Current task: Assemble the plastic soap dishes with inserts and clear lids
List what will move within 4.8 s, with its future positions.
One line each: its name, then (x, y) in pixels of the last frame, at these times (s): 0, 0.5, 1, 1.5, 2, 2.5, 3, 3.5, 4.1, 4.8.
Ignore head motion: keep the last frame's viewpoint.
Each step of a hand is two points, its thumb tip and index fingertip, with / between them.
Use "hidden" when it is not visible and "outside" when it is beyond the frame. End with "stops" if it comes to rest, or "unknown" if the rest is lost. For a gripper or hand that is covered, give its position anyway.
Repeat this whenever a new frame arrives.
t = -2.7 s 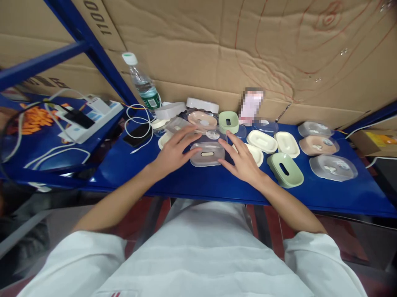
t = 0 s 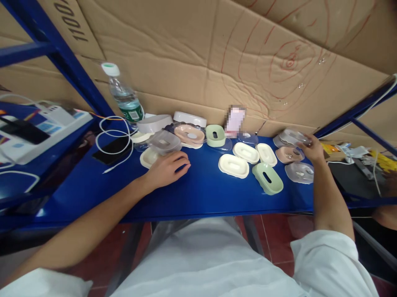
cream soap dish tray: (234, 166) (234, 166) (235, 165) (213, 172) (208, 174) hidden hidden hidden hidden hidden
green slotted soap dish insert: (267, 178) (267, 178) (267, 178) (255, 170) (209, 166) (207, 167) stops
clear plastic lid: (190, 133) (190, 133) (190, 133) (190, 133) (190, 133) (190, 133) (190, 133) (192, 133) (204, 157) (207, 158)
left hand: (189, 164)/(188, 166) (192, 169)/(191, 170) (223, 181)/(232, 169) (203, 180)/(212, 162) (203, 180)/(211, 167) (200, 175)/(206, 165) (200, 179)/(206, 172) (200, 144)/(203, 141) (196, 165)/(190, 166) (201, 171)/(201, 155)

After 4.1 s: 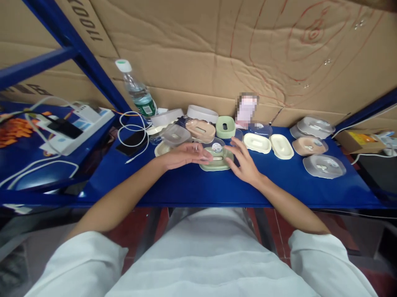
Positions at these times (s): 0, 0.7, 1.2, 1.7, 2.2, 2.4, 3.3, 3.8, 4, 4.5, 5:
green slotted soap dish insert: (216, 160) (216, 160) (216, 159) (216, 158) (216, 156) (216, 156) (216, 156) (223, 156) (273, 130) (281, 128) (281, 128)
clear plastic lid: (213, 149) (216, 150) (215, 155) (216, 154) (217, 153) (216, 153) (217, 152) (224, 152) (274, 126) (282, 126) (282, 126)
cream soap dish tray: (282, 146) (282, 146) (282, 146) (282, 146) (276, 143) (280, 146) (252, 144) (249, 153) stops
left hand: (205, 157)/(200, 158) (210, 163)/(211, 148) (211, 167)/(215, 158) (211, 167)/(215, 159) (209, 168)/(212, 156) (209, 168)/(212, 156) (213, 171)/(215, 151) (218, 172)/(217, 142) (214, 164)/(215, 141) (209, 160)/(215, 152) (208, 158)/(211, 153)
right hand: (227, 162)/(223, 146) (227, 163)/(223, 146) (226, 170)/(220, 150) (226, 168)/(221, 152) (267, 140)/(276, 134) (276, 145)/(282, 140) (257, 141)/(254, 133) (232, 166)/(224, 151) (273, 139)/(275, 123) (285, 137)/(286, 124) (277, 136)/(286, 123)

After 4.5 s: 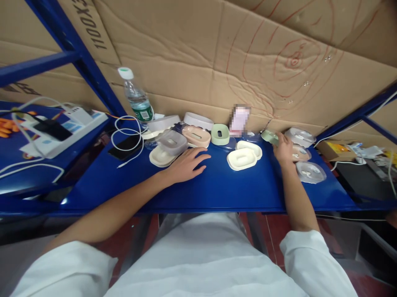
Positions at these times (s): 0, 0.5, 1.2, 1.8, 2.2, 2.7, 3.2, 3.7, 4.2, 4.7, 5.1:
cream soap dish tray: (241, 159) (241, 159) (241, 159) (241, 159) (230, 167) (207, 166) (211, 171) hidden hidden hidden hidden
cream soap dish tray: (251, 149) (251, 149) (251, 149) (248, 156) (250, 158) (252, 162) (254, 166) stops
green slotted soap dish insert: (220, 134) (220, 134) (220, 134) (220, 134) (218, 134) (218, 148) (211, 161) (206, 167) (206, 161) (207, 165) (208, 165)
clear plastic lid: (229, 144) (229, 144) (229, 144) (229, 144) (229, 144) (229, 144) (229, 144) (223, 143) (223, 149) (210, 160) (209, 161)
left hand: (205, 165)/(210, 157) (203, 163)/(207, 158) (204, 167)/(208, 164) (207, 173)/(215, 167) (213, 189)/(224, 175) (197, 171)/(205, 159) (202, 173)/(208, 162) (203, 175)/(205, 167) (203, 174)/(206, 148) (207, 178)/(209, 150) (205, 177)/(208, 149)
right hand: (274, 145)/(275, 133) (268, 144)/(275, 132) (267, 146)/(271, 135) (246, 154)/(243, 155) (220, 148)/(220, 136) (229, 163)/(223, 156) (215, 177)/(214, 163) (227, 157)/(226, 146) (227, 157)/(225, 147) (215, 174)/(206, 162) (213, 178)/(206, 163)

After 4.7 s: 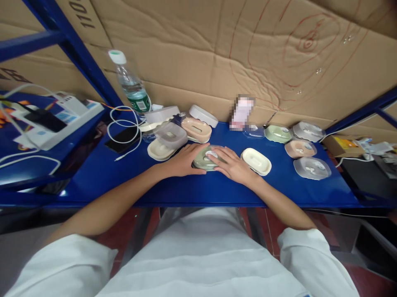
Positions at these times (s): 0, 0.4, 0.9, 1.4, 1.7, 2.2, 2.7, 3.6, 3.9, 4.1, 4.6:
cream soap dish tray: (256, 162) (256, 162) (256, 162) (256, 162) (256, 160) (221, 161) (215, 167) (213, 165) (214, 164) (215, 164) (208, 140)
green slotted soap dish insert: (207, 160) (207, 159) (259, 138) (273, 146) stops
clear plastic lid: (210, 155) (209, 156) (260, 135) (273, 143) stops
pale lavender soap dish insert: (203, 116) (203, 116) (203, 116) (203, 116) (203, 116) (203, 116) (203, 116) (223, 124) (224, 140) (228, 141) (223, 154)
left hand: (207, 173)/(209, 143) (205, 172)/(208, 142) (211, 167)/(213, 141) (209, 169)/(214, 159) (208, 169)/(214, 162) (209, 176)/(217, 169) (209, 171)/(211, 167) (207, 178)/(213, 162) (207, 171)/(206, 171) (206, 171)/(206, 170) (199, 154)/(201, 149)
right hand: (215, 168)/(206, 156) (213, 172)/(207, 157) (255, 149)/(255, 133) (281, 151)/(277, 143) (258, 150)/(257, 149) (241, 148)/(238, 143) (249, 136)/(240, 154) (225, 135)/(221, 129) (230, 147)/(227, 141) (228, 151)/(223, 147) (226, 160)/(224, 143)

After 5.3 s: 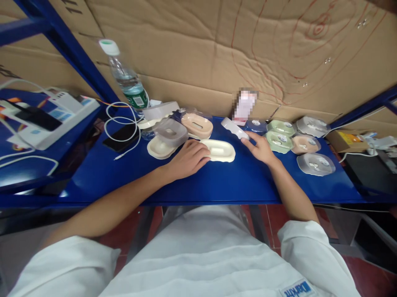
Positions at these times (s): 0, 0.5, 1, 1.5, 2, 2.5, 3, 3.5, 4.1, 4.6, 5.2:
cream soap dish tray: (218, 150) (215, 160) hidden hidden hidden hidden hidden hidden hidden hidden hidden
pale lavender soap dish insert: (234, 129) (214, 151) (215, 152) (216, 154) (212, 157) (211, 157) (212, 157) (208, 154) (210, 154) (211, 155) (216, 154)
clear plastic lid: (257, 126) (257, 126) (256, 126) (257, 132) (238, 145) (209, 152) (211, 152) (206, 149) (209, 149) (210, 150) (216, 150)
left hand: (208, 159)/(209, 158) (207, 162)/(213, 156) (208, 164)/(213, 158) (208, 164)/(213, 159) (204, 169)/(206, 163) (209, 167)/(215, 147) (209, 167)/(215, 145) (211, 160)/(209, 141) (212, 159)/(210, 143) (212, 160)/(211, 143) (213, 170)/(214, 139)
right hand: (240, 142)/(236, 135) (222, 165)/(213, 158) (247, 135)/(250, 125) (249, 141)/(252, 130) (238, 155)/(235, 137) (219, 166)/(212, 151) (219, 167)/(211, 150) (221, 162)/(214, 148) (224, 160)/(216, 145) (224, 160)/(215, 146) (228, 158)/(222, 144)

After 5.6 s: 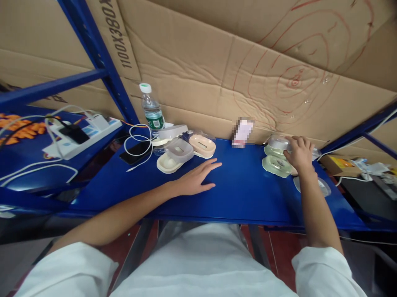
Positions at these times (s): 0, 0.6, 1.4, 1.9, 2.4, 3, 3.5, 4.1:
pink slotted soap dish insert: (202, 144) (202, 144) (203, 145) (203, 145) (218, 161) (229, 157) stops
cream soap dish tray: (203, 154) (203, 154) (207, 154) (206, 156) (216, 171) (218, 170) (218, 173) (219, 174)
left hand: (213, 184)/(220, 164) (212, 183)/(221, 173) (201, 162)/(207, 152) (206, 168)/(213, 159) (212, 180)/(220, 176) (212, 184)/(217, 181) stops
right hand: (285, 149)/(286, 138) (281, 153)/(283, 144) (239, 168)/(237, 161) (224, 172)/(220, 160) (219, 176)/(216, 164) (231, 167)/(227, 160) stops

